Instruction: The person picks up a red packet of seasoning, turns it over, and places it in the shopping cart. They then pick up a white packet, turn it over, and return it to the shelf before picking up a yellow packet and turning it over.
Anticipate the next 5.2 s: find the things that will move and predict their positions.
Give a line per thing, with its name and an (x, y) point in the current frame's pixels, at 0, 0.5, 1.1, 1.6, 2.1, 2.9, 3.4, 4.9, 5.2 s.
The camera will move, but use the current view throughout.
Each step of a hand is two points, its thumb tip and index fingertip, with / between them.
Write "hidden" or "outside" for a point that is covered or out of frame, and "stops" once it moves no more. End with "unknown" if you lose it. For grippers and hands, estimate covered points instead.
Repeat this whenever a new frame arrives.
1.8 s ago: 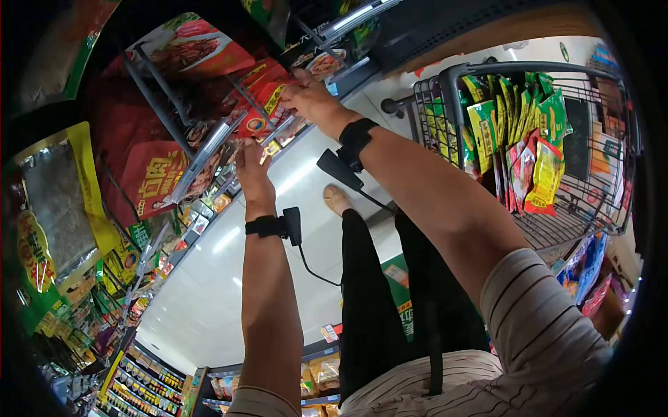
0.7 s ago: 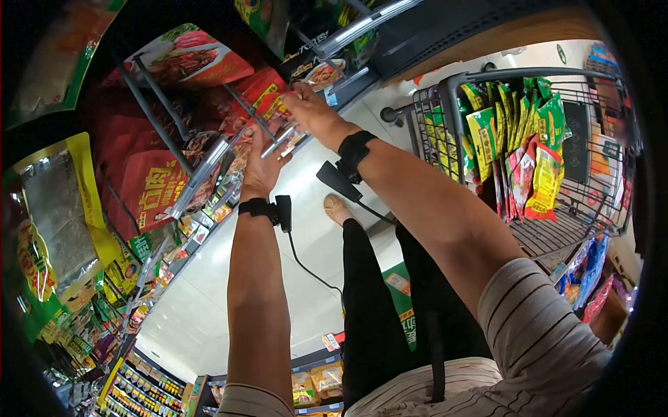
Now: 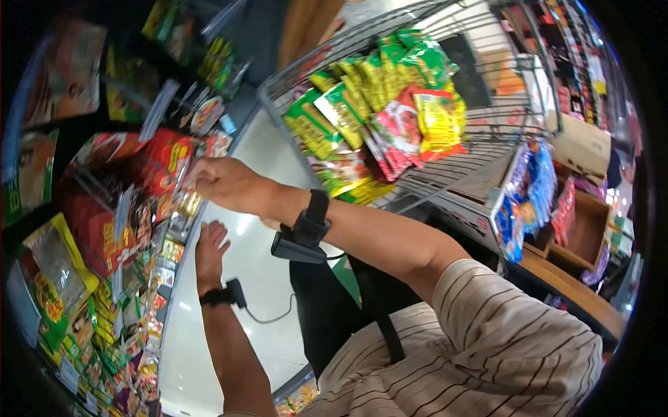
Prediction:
red chili seasoning packet with yellow back: (438, 124) (438, 124) (429, 124) (458, 107) (526, 173) (249, 298) (249, 369) (230, 385) outside
left hand: (201, 225)/(217, 222) (260, 240)/(266, 232) (312, 208)/(307, 206) (351, 197)/(341, 192) (379, 242)/(356, 169) (198, 340)/(205, 306) (196, 362)/(191, 329) (222, 376)/(186, 341) outside/(180, 359)
right hand: (195, 185)/(193, 185) (433, 65)/(428, 66) (434, 104)/(434, 107) (460, 85)/(457, 91) (524, 86)/(514, 96) (406, 210)/(411, 222) (302, 343)/(266, 295) (281, 373)/(247, 326) outside/(226, 388)

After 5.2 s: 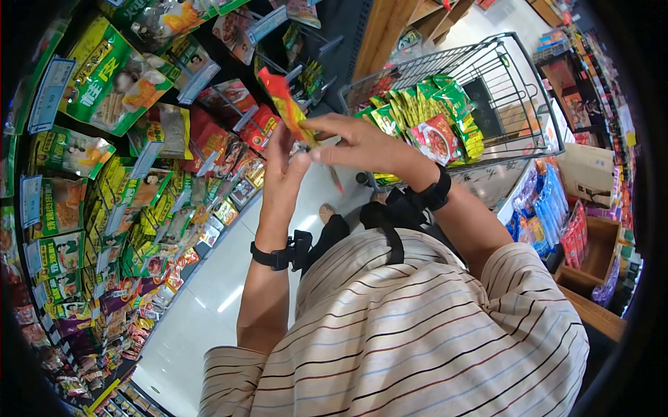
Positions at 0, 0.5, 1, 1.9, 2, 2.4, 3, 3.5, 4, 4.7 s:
red chili seasoning packet with yellow back: (297, 123) (296, 133) (304, 133) (299, 127) (297, 126) (277, 130) (292, 146) (293, 155) (288, 162) (281, 148)
left hand: (302, 151)/(287, 123) (262, 142)/(277, 129) (266, 139)/(282, 127) (253, 151)/(255, 142) (268, 148)/(268, 139) (289, 144)/(277, 131) (269, 153)/(265, 140) (279, 165)/(271, 156) (278, 169)/(277, 169) (268, 154)/(267, 157)
right hand: (316, 156)/(305, 130) (339, 108)/(334, 95) (332, 122)/(324, 121) (326, 120)/(322, 119) (323, 122)/(319, 120) (306, 162)/(294, 142) (320, 123)/(319, 126) (314, 131)/(315, 134) (301, 149)/(303, 152) (284, 134)/(287, 135)

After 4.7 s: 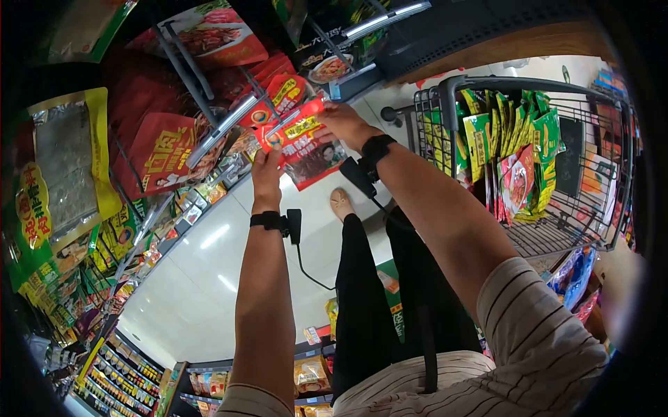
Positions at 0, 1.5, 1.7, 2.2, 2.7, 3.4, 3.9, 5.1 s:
red chili seasoning packet with yellow back: (303, 144) (278, 110) (278, 111) (277, 102) stops
white and red sauce packet with dish picture: (517, 179) (517, 179) (517, 179) (517, 179) (517, 179) (517, 179) (517, 179) (552, 196)
left hand: (277, 145)/(275, 145) (260, 127)/(257, 129) (272, 137)/(277, 140) (282, 121)/(283, 122) (286, 137)/(287, 130) (370, 229)/(362, 222) (556, 205)/(539, 197) (558, 194)/(552, 184)
right hand: (312, 115)/(315, 112) (293, 89)/(292, 102) (295, 86)/(291, 106) (293, 78)/(285, 97) (304, 93)/(296, 110) (462, 211)/(428, 209) (596, 221)/(586, 214) (600, 217)/(594, 210)

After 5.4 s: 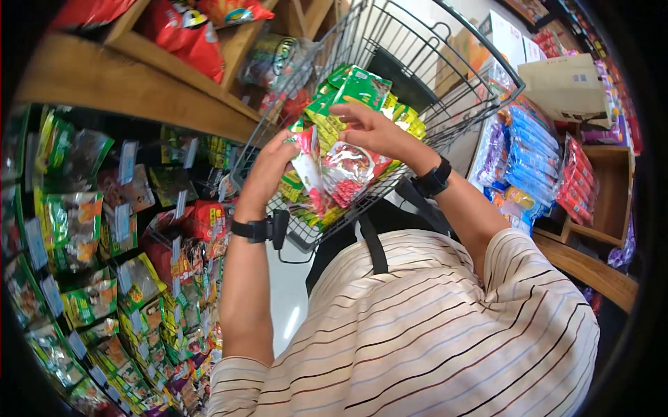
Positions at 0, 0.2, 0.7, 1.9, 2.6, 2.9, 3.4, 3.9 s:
white and red sauce packet with dish picture: (308, 169) (269, 212) (188, 211) (182, 222) (185, 208) (188, 209) (189, 207) (215, 226)
left hand: (298, 144)/(306, 135) (244, 191)/(249, 182) (137, 265)/(162, 225) (175, 265)/(174, 247) (205, 266)/(196, 246) (205, 265)/(200, 247) (201, 263)/(202, 246) (206, 258)/(200, 241)
right hand: (342, 136)/(332, 111) (291, 178)/(274, 148) (198, 210)/(200, 204) (190, 222)/(191, 220) (190, 206)/(190, 206) (193, 207)/(192, 208) (203, 205)/(200, 208) (218, 223)/(218, 224)

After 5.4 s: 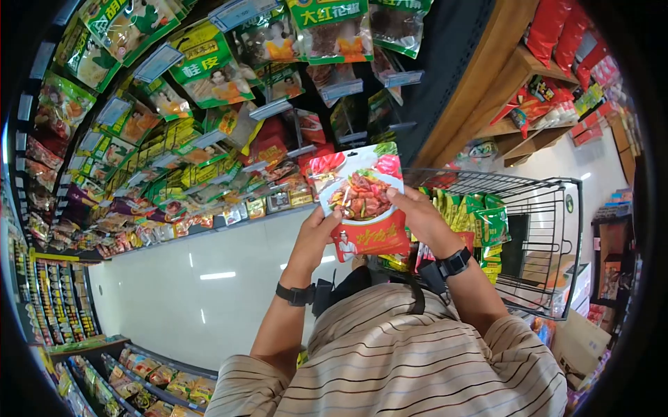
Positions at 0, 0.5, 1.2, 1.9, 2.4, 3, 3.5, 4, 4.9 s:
white and red sauce packet with dish picture: (362, 200) (380, 193) (383, 201) (386, 225) (392, 225) (328, 200) (284, 204) (273, 206) (281, 192)
left hand: (338, 212)/(339, 205) (355, 197)/(362, 193) (361, 203)/(372, 201) (364, 223)/(374, 221) (372, 223)/(380, 220) (311, 205)/(320, 203) (272, 215)/(279, 212) (262, 215)/(274, 214) (269, 200)/(280, 200)
right hand: (391, 190)/(379, 188) (410, 187)/(399, 182) (413, 199)/(404, 194) (417, 217)/(405, 213) (419, 217)/(408, 213) (353, 188)/(345, 192) (319, 135)/(318, 138) (306, 115)/(310, 113) (305, 122)/(305, 123)

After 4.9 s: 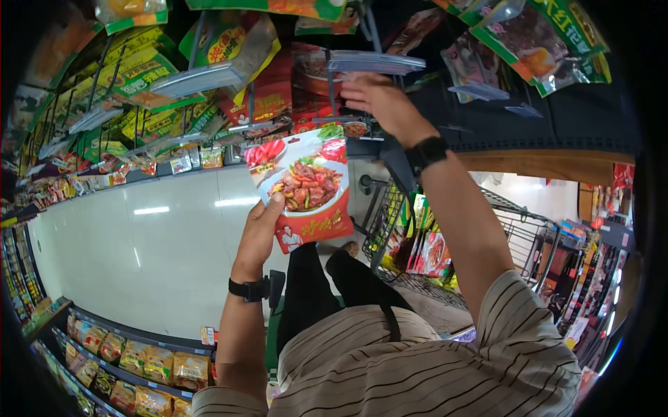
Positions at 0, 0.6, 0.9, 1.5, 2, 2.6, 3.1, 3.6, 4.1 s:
white and red sauce packet with dish picture: (302, 188) (331, 182) (332, 153) (332, 138) (331, 126) (327, 96) (327, 82) (341, 85) (341, 85)
left hand: (278, 195)/(287, 190) (313, 177)/(315, 180) (311, 152)/(312, 159) (307, 139)/(310, 140) (306, 123)/(310, 123) (307, 99)/(312, 102) (307, 84)/(309, 86) (320, 172)/(318, 174) (376, 221)/(366, 219)
right hand: (359, 83)/(349, 80) (358, 143)/(365, 127) (356, 135)/(358, 129) (360, 127)/(357, 129) (359, 119)/(356, 120) (356, 122)/(357, 115) (365, 163)/(358, 157) (387, 211)/(379, 212) (460, 234)/(458, 229)

